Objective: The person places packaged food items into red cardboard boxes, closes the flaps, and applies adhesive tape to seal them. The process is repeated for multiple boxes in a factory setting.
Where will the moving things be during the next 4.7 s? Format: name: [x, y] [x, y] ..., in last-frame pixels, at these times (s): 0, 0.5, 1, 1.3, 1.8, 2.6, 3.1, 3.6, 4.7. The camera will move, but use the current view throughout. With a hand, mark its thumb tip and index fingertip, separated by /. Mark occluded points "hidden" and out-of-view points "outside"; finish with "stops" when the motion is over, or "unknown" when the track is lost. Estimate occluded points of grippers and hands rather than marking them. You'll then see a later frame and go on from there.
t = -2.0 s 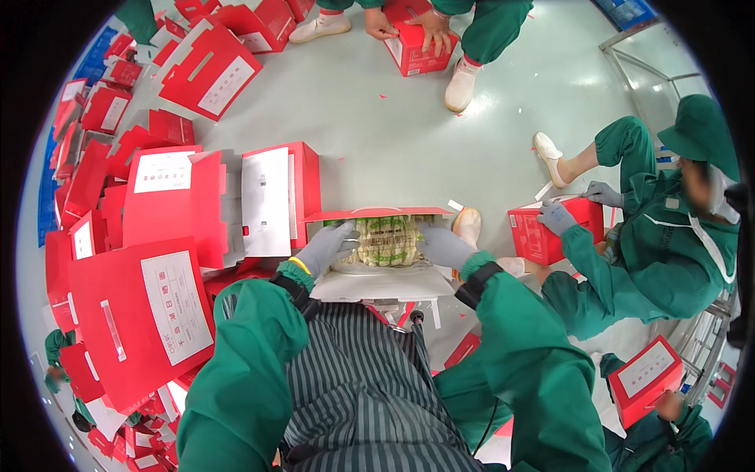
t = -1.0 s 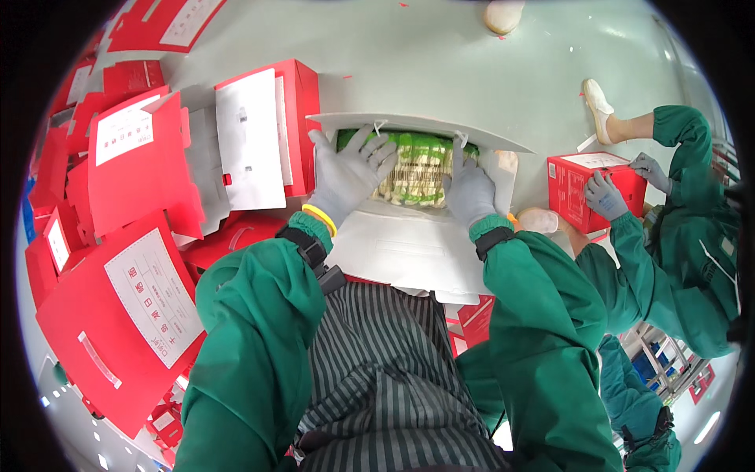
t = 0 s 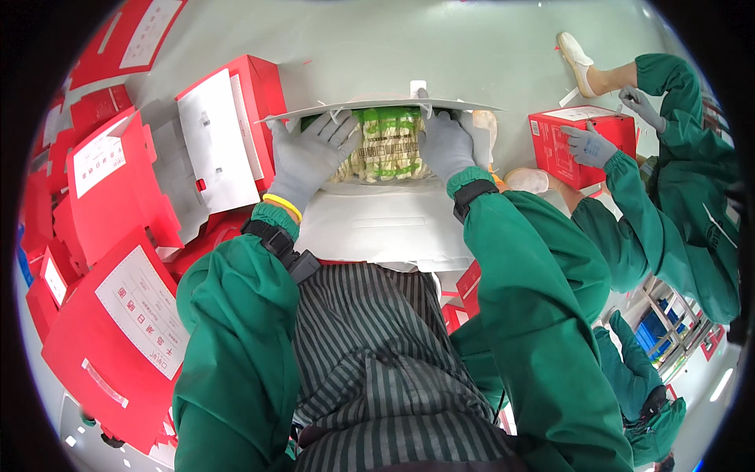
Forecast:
red cardboard box with handle: [385, 171] [381, 167] [382, 165] [383, 161] [379, 166] [383, 152] [384, 151] [382, 149] [384, 143]
left hand: [270, 110]/[329, 108] [271, 154]/[286, 161] [248, 125]/[311, 144] [286, 113]/[307, 133] [314, 171]/[294, 170] [300, 150]/[306, 160] [343, 148]/[298, 157] [347, 152]/[302, 154] [357, 164]/[302, 158]
right hand: [420, 135]/[426, 94] [493, 141]/[492, 124] [443, 130]/[427, 140] [477, 106]/[439, 139] [448, 153]/[468, 161] [444, 145]/[453, 164] [412, 169]/[411, 135] [381, 156]/[379, 127] [332, 131]/[338, 110]

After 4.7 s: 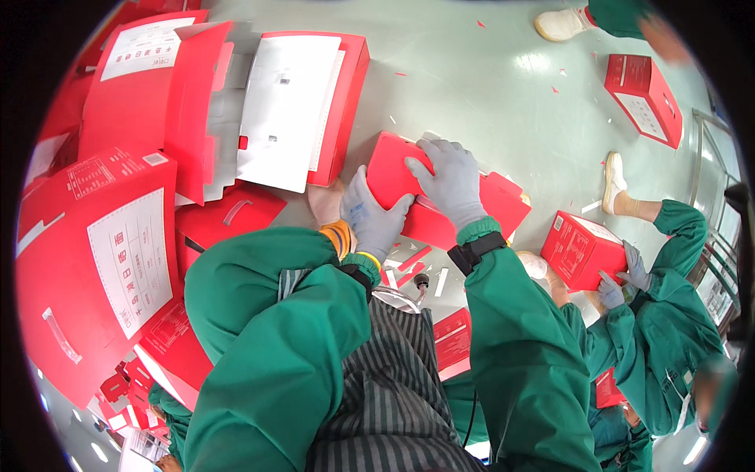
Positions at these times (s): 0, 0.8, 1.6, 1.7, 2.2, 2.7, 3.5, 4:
left hand: [409, 198]/[359, 167] [398, 148]/[395, 137] [401, 150]/[398, 141] [403, 150]/[401, 141] [404, 151]/[399, 144] [406, 152]/[400, 149] [394, 154]/[393, 149] [391, 160]/[379, 151]
right hand: [408, 160]/[420, 143] [433, 165]/[442, 155] [428, 164]/[430, 155] [427, 164]/[431, 155] [426, 168]/[430, 159] [429, 169]/[431, 160] [425, 169]/[425, 163] [424, 169]/[425, 164]

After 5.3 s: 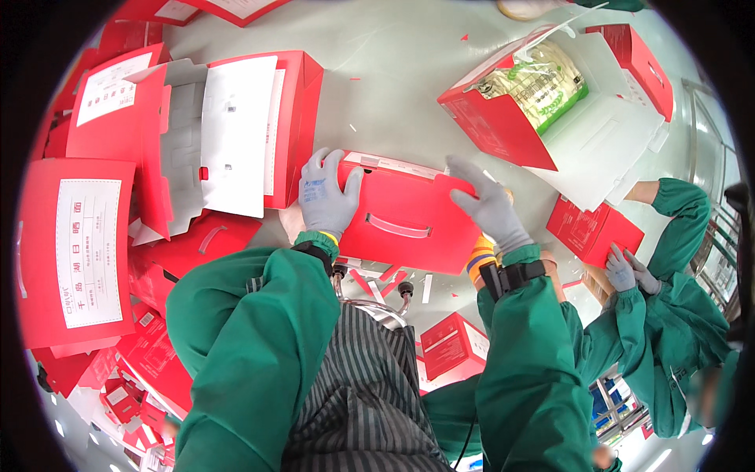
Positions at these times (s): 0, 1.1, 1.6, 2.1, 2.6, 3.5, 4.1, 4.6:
red cardboard box with handle: [405, 215] [402, 213] [403, 216] [402, 216] [403, 217] [401, 209] [398, 211] [391, 207]
left hand: [358, 172]/[340, 153] [360, 171]/[341, 153] [358, 172]/[341, 153] [355, 172]/[339, 154] [356, 171]/[339, 153] [362, 196]/[345, 180] [363, 187]/[340, 182] [350, 190]/[328, 183]
right hand: [451, 192]/[452, 163] [440, 195]/[441, 180] [449, 198]/[454, 186] [456, 202]/[465, 191] [462, 198]/[475, 189] [401, 153]/[394, 145] [395, 161]/[392, 149] [381, 160]/[387, 154]

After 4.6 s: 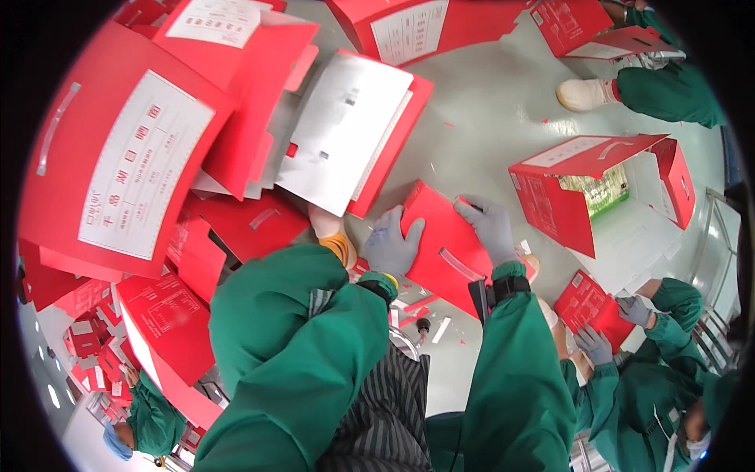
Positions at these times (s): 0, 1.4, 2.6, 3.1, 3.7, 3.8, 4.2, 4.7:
left hand: [420, 221]/[399, 207] [409, 232]/[387, 233] [407, 227]/[392, 231] [410, 202]/[381, 198] [401, 201]/[379, 200] [396, 201]/[384, 201] [388, 203]/[371, 199] [384, 203]/[369, 198]
right hand: [458, 205]/[460, 200] [479, 205]/[480, 204] [477, 233]/[479, 222] [506, 275]/[502, 264] [487, 275]/[496, 268] [489, 276]/[497, 269] [484, 268]/[491, 261] [492, 281]/[499, 277]

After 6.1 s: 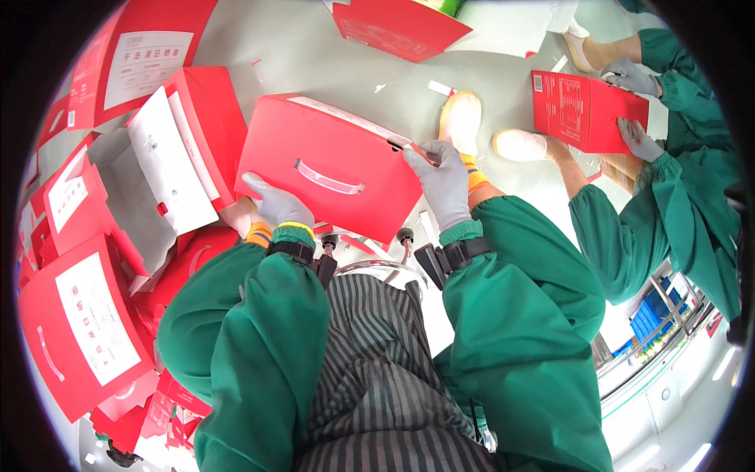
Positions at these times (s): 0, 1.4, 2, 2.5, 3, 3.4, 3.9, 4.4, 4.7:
red cardboard box with handle: [333, 168] [327, 168] [329, 166] [327, 167] [327, 167] [320, 169] [321, 165] hidden outside
left hand: [249, 185]/[257, 175] [254, 173]/[257, 177] [257, 174]/[252, 184] [257, 174]/[257, 178] [258, 174]/[256, 178] [255, 175]/[253, 185] [257, 167]/[267, 165] [220, 190]/[241, 190] [232, 169]/[254, 157]
right hand: [407, 148]/[423, 144] [402, 137]/[401, 135] [403, 140]/[401, 136] [407, 141]/[408, 137] [405, 149]/[409, 147] [395, 165]/[395, 143] [329, 179]/[345, 171] [422, 399]/[417, 365] unknown

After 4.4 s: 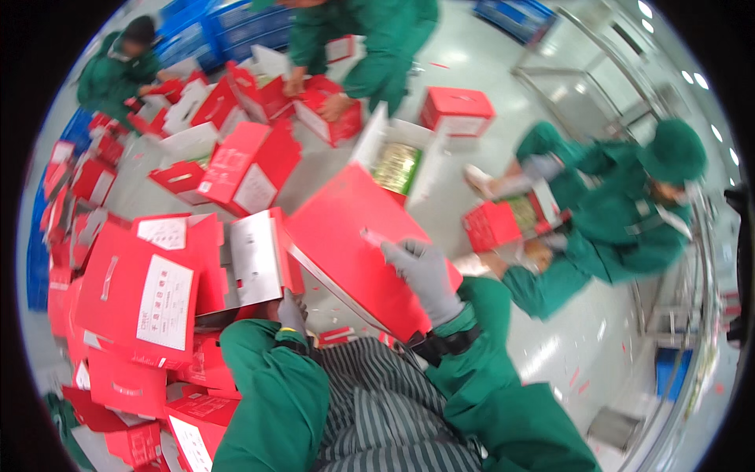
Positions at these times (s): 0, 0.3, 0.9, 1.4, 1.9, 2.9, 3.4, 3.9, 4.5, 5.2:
red cardboard box with handle: [366, 250] [578, 313] [536, 408] [480, 418] [472, 414] [486, 410] [490, 411] [496, 412] hidden hidden
red cardboard box with noodle pack: [398, 163] [398, 163] [398, 163] [398, 163] [398, 163] [398, 163] [398, 163] [398, 163] [389, 190] [343, 275]
left hand: [282, 285]/[293, 292] [301, 264]/[307, 270] [299, 262]/[300, 269] [326, 256]/[321, 261] unknown
right hand: [387, 246]/[389, 262] [670, 330]/[648, 331] [524, 393]/[517, 398] [467, 425]/[479, 429] [456, 429]/[462, 431] [440, 395]/[444, 388] [467, 363]/[470, 363] [409, 211]/[411, 191] [376, 233]/[383, 234] [371, 300]/[373, 297]

